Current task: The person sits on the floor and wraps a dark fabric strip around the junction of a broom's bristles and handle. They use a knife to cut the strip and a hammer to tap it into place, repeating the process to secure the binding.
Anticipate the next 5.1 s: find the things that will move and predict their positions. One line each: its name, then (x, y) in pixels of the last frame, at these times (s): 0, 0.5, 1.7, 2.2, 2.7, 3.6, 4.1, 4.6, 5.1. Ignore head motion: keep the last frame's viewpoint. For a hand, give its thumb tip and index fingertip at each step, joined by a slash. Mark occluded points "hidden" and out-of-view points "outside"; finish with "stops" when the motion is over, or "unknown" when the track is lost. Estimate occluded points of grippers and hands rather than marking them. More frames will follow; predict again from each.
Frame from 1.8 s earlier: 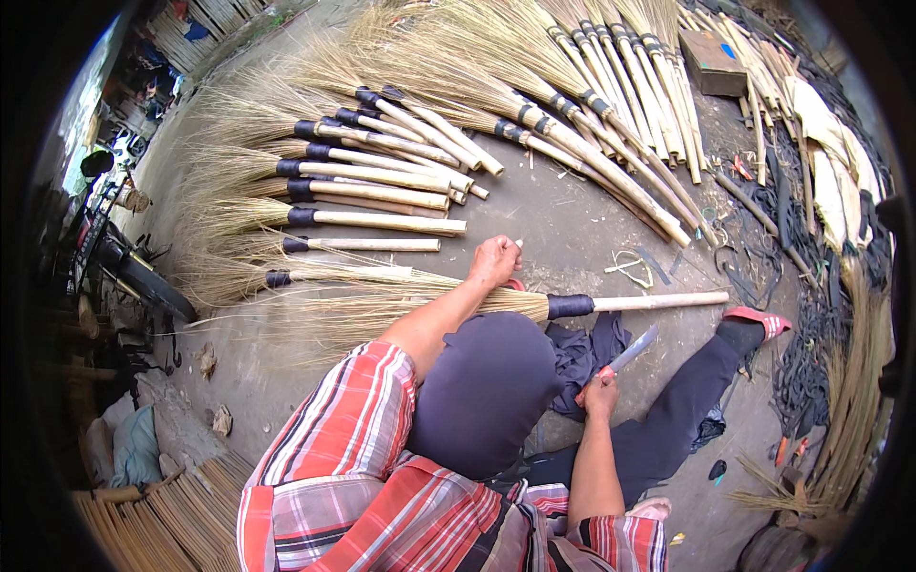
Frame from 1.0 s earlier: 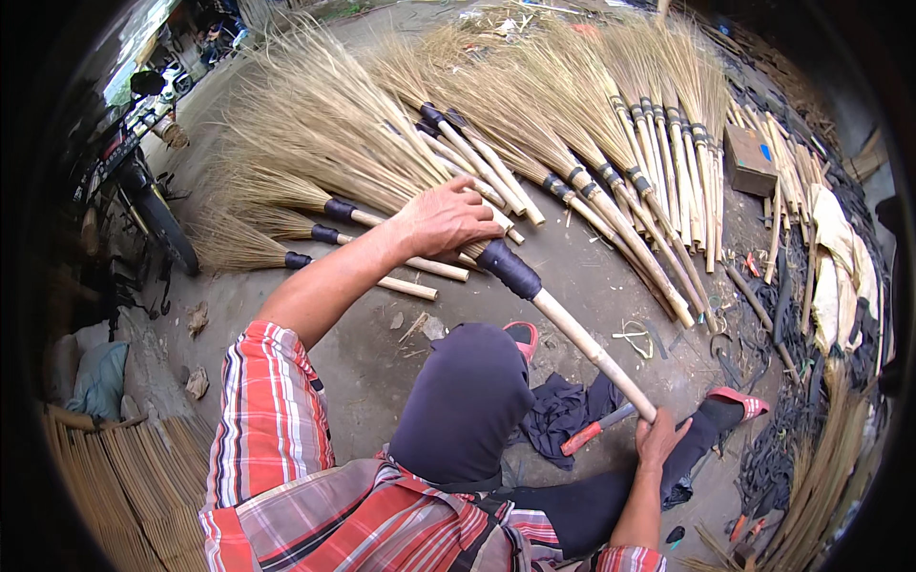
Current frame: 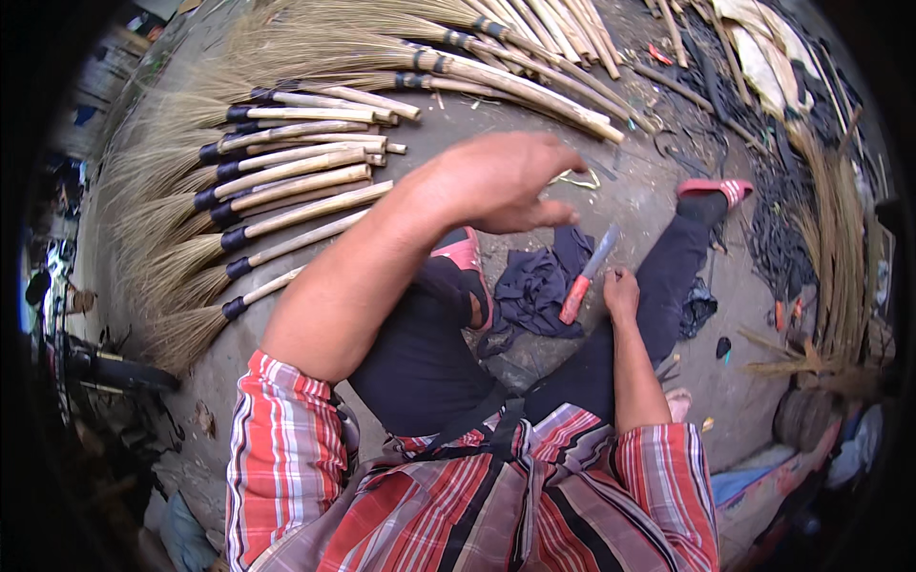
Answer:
long dark fabric strip: (535, 289) (535, 287) (584, 197) (591, 210) (552, 254) (551, 247) (627, 231) (629, 188) (568, 142)
left hand: (569, 215)/(577, 167) (578, 199)/(580, 156) (579, 97)/(587, 118) (580, 93)/(584, 114) (582, 97)/(582, 118) (578, 99)/(580, 123) (639, 196)/(630, 187) (535, 39)/(556, 54) outside
right hand: (607, 271)/(611, 272) (573, 255)/(577, 254) (608, 246)/(603, 240) (610, 234)/(619, 223) (569, 247)/(582, 243) (564, 274)/(563, 268) (642, 160)/(633, 143) (628, 202)/(612, 198) (622, 251)/(626, 251)

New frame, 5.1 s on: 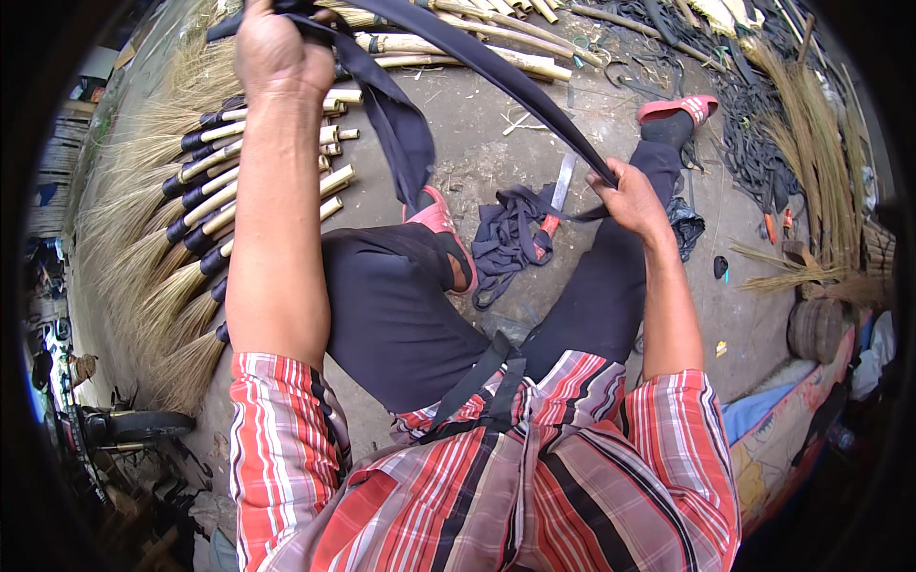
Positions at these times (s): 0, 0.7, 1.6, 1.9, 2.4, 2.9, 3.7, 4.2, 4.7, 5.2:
long dark fabric strip: (494, 71) (421, 52) (436, 37) (472, 108) (394, 40) (502, 66) (496, 174) (633, 227) (532, 193) (569, 166)
left hand: outside outside outside outside outside (477, 4)/(486, 18) (485, 208)/(533, 175) (568, 107)/(554, 147) (493, 36)/(498, 25) (591, 123)/(589, 68)
right hand: (589, 181)/(594, 181) (583, 162)/(592, 162) (599, 172)/(606, 169) (663, 100)/(649, 103) (622, 133)/(628, 137) (630, 71)/(627, 30) (638, 103)/(630, 106) (683, 27)/(644, 16) (579, 264)/(543, 228) (599, 92)/(593, 90)

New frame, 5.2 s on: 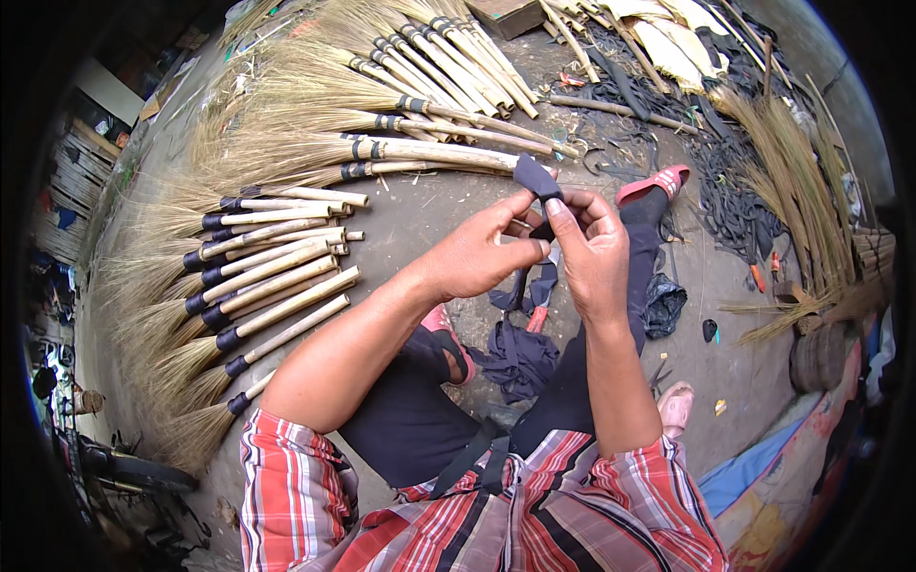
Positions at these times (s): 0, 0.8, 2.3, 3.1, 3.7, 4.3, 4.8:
long dark fabric strip: (532, 272) (517, 270) (501, 314) (516, 333) (509, 327) (498, 335) (500, 340)
straw broom with gray bands: (365, 149) (365, 149) (324, 163) (402, 215) (467, 301) stops
left hand: (547, 233)/(548, 179) (506, 200)/(514, 188) (338, 206)/(312, 162) (385, 239)/(374, 209) (461, 321)/(450, 294) (460, 316)/(448, 281) (459, 314)/(453, 289)
right hand: (553, 204)/(549, 201) (549, 214)/(553, 191) (572, 237)/(585, 224) (540, 294)/(542, 275) (523, 296)/(525, 282) (481, 295)/(486, 288) (484, 295)/(489, 293)

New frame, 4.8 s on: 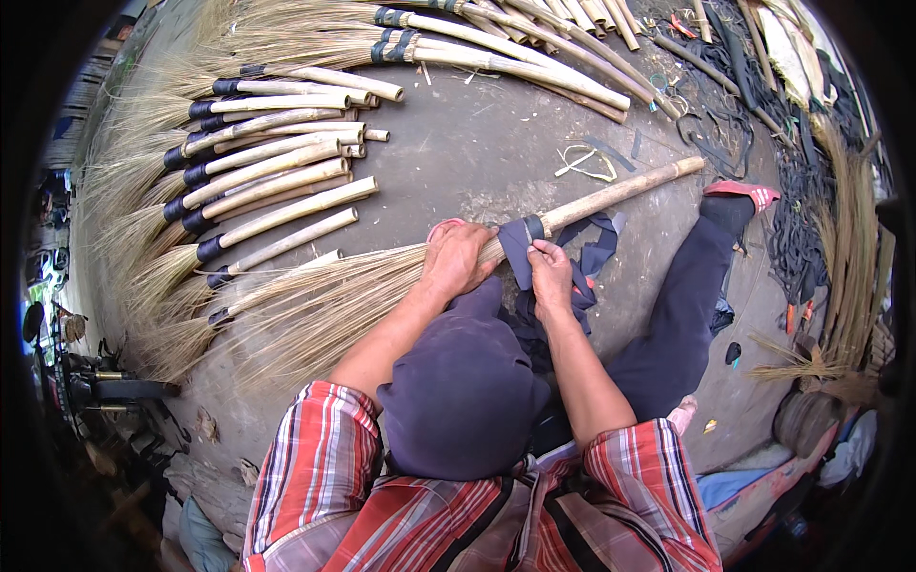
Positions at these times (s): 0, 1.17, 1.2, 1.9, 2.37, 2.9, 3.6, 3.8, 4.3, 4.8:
long dark fabric strip: (532, 303) (556, 307) (555, 307) (544, 306) (551, 276) (552, 309) (584, 161) (522, 200) (469, 290) (638, 248)
straw broom with gray bands: (508, 240) (515, 236) (514, 235) (537, 226) (575, 279) (577, 248) (508, 363) (293, 341) (289, 59) (764, 219)
left hand: (494, 264)/(493, 232) (497, 271)/(484, 233) (497, 270)/(485, 234) (493, 269)/(511, 238) (503, 324)/(525, 271) (508, 280)/(501, 224) (358, 333)/(415, 238) (211, 380)/(218, 280) (211, 184)/(210, 44) (484, 172)/(586, 67)
right hand: (528, 245)/(532, 241) (502, 260)/(503, 263) (501, 260)/(503, 262) (531, 245)/(528, 226) (558, 240)/(558, 223) (558, 275)/(565, 262) (759, 170)/(718, 149) (724, 225)/(711, 224) (647, 331)/(642, 301) (659, 210)/(647, 192)

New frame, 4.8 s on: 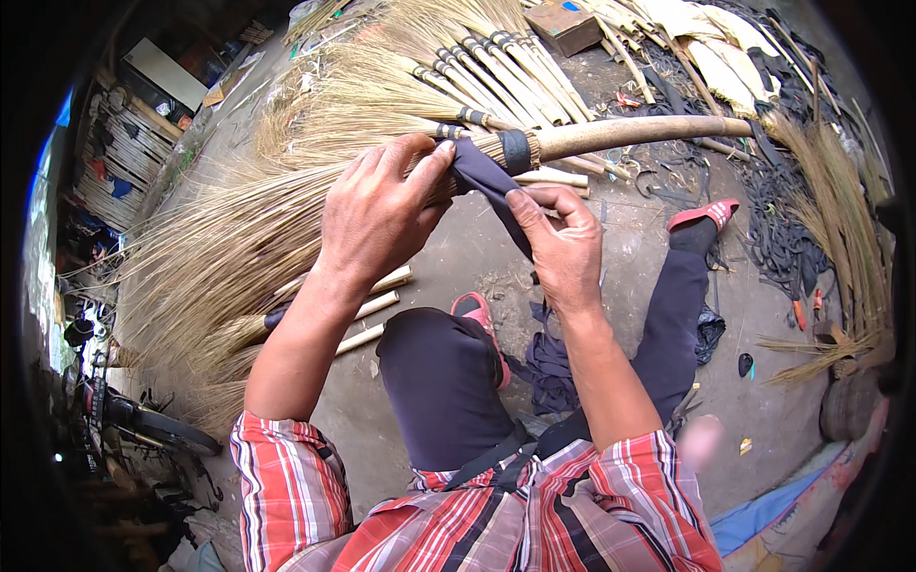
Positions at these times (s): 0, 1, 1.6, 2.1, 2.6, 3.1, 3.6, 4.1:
long dark fabric strip: (515, 222) (530, 328) (533, 325) (525, 325) (529, 336) (532, 348) (539, 332) (536, 329)
straw broom with gray bands: (479, 159) (511, 309) (514, 309) (511, 300) (509, 304) (514, 306) stops
left hand: (437, 204)/(450, 152) (498, 326)/(489, 310) (510, 322)/(494, 298) (508, 318)/(494, 290) (501, 326)/(492, 309) (510, 325)/(510, 296) (508, 324)/(516, 304) (512, 323)/(504, 296)
right hand: (512, 197)/(512, 195) (535, 321)/(535, 327) (533, 311)/(534, 318) (520, 300)/(519, 307) (529, 326)/(528, 333) (519, 314)/(516, 323) (540, 312)/(538, 317) (532, 302)/(531, 309)

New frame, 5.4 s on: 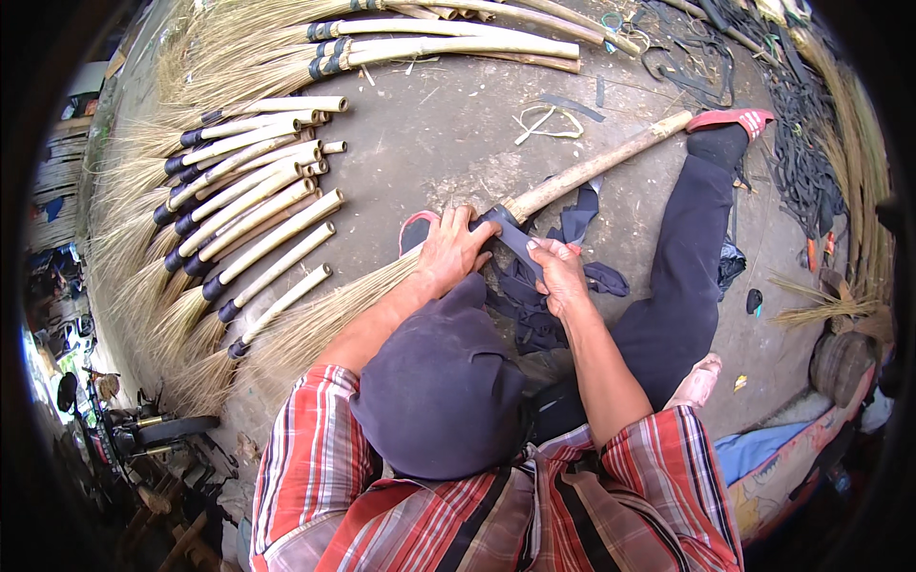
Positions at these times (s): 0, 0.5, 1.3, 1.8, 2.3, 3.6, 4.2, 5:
long dark fabric strip: (525, 257) (523, 271) (520, 261) (517, 276) (527, 263) (525, 283) (522, 286) (519, 288)
left hand: (484, 253)/(494, 225) (498, 257)/(479, 223) (494, 246)/(479, 204) (497, 243)/(501, 221) (495, 249)/(490, 218) (504, 238)/(484, 198) (506, 246)/(492, 230) (498, 249)/(491, 241)
right hand: (528, 242)/(527, 244) (524, 241)/(526, 248) (519, 235)/(517, 242) (514, 227)/(512, 239) (530, 240)/(528, 245) (520, 232)/(518, 244) (517, 228)/(513, 244) (515, 240)/(511, 248)

